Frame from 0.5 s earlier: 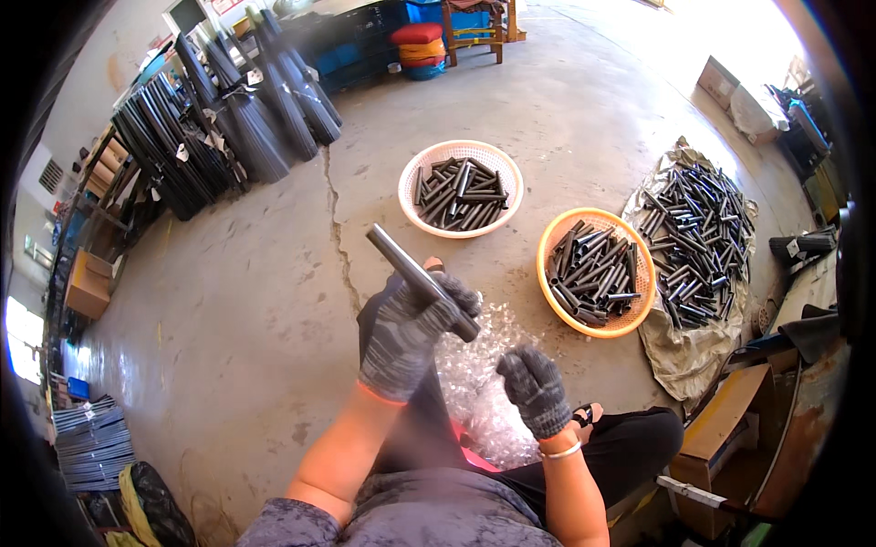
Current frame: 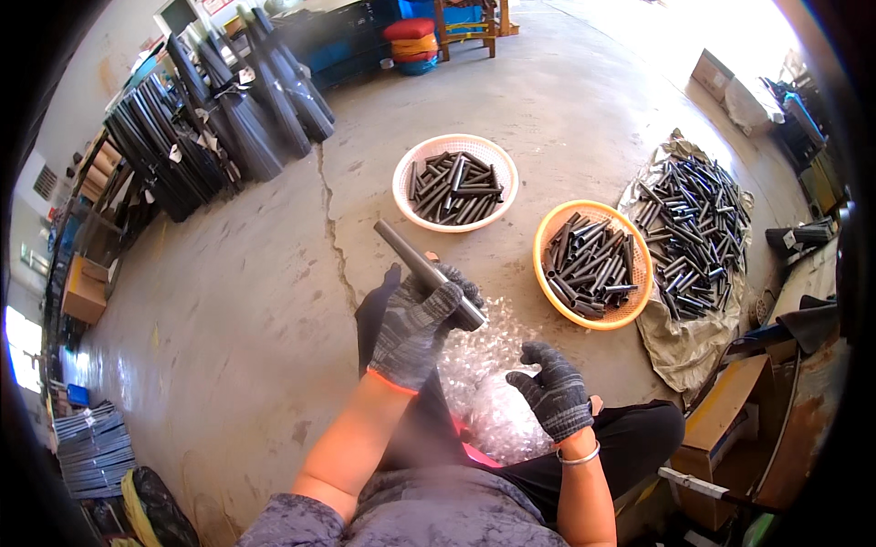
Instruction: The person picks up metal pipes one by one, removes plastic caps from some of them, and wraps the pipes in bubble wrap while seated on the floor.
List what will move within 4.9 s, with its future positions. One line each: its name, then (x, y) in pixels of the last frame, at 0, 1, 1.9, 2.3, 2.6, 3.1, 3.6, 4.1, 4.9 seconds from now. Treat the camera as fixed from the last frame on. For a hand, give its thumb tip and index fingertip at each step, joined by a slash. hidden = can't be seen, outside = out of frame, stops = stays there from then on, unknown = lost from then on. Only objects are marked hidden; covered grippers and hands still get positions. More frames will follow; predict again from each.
black metal pipe: (430, 275) (447, 177) hidden hidden hidden hidden hidden hidden hidden
black metal pipe: hidden hidden hidden (550, 268) (553, 255) (537, 284) (557, 308) (550, 309) (523, 323)
left hand: (454, 289)/(458, 279) (447, 220)/(460, 214) (494, 235)/(500, 229) (491, 233)/(495, 226) (499, 236)/(500, 227) (543, 274)/(550, 261) (549, 302)/(565, 285) (544, 329)/(560, 310) (565, 322)/(583, 302)
right hand: (509, 383)/(526, 354) (523, 397)/(532, 388) (546, 312)/(554, 307) (548, 274)/(559, 274) (553, 274)/(560, 271) (533, 333)/(545, 306) (562, 302)/(556, 304) (583, 296)/(577, 301) (577, 311)/(578, 315)

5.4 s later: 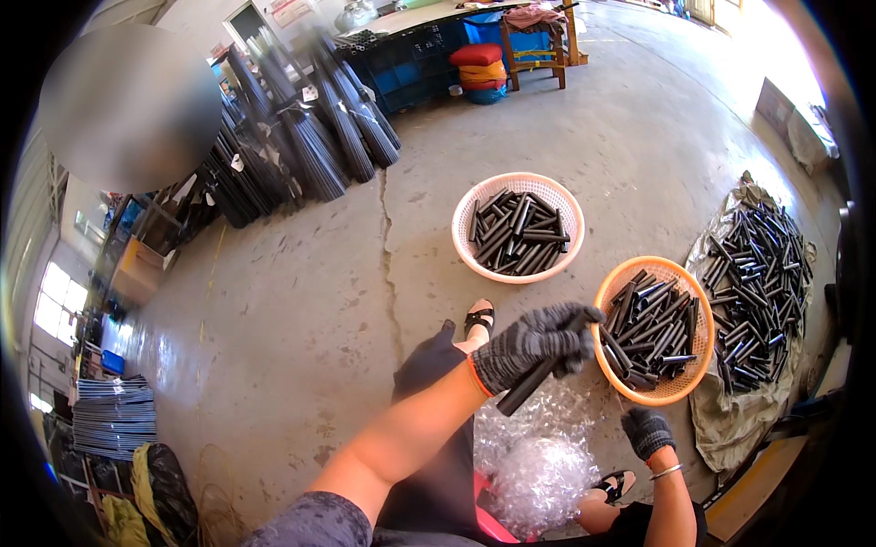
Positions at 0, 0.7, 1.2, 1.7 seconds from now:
black metal pipe: (538, 373) (524, 383) (540, 393) (548, 388)
left hand: (577, 337)/(592, 317) (569, 341)/(573, 350) (588, 368)/(591, 370) (586, 363)/(589, 364)
right hand: (623, 421)/(627, 421) (569, 367)/(558, 379) (600, 372)/(610, 345) (594, 380)/(590, 373)

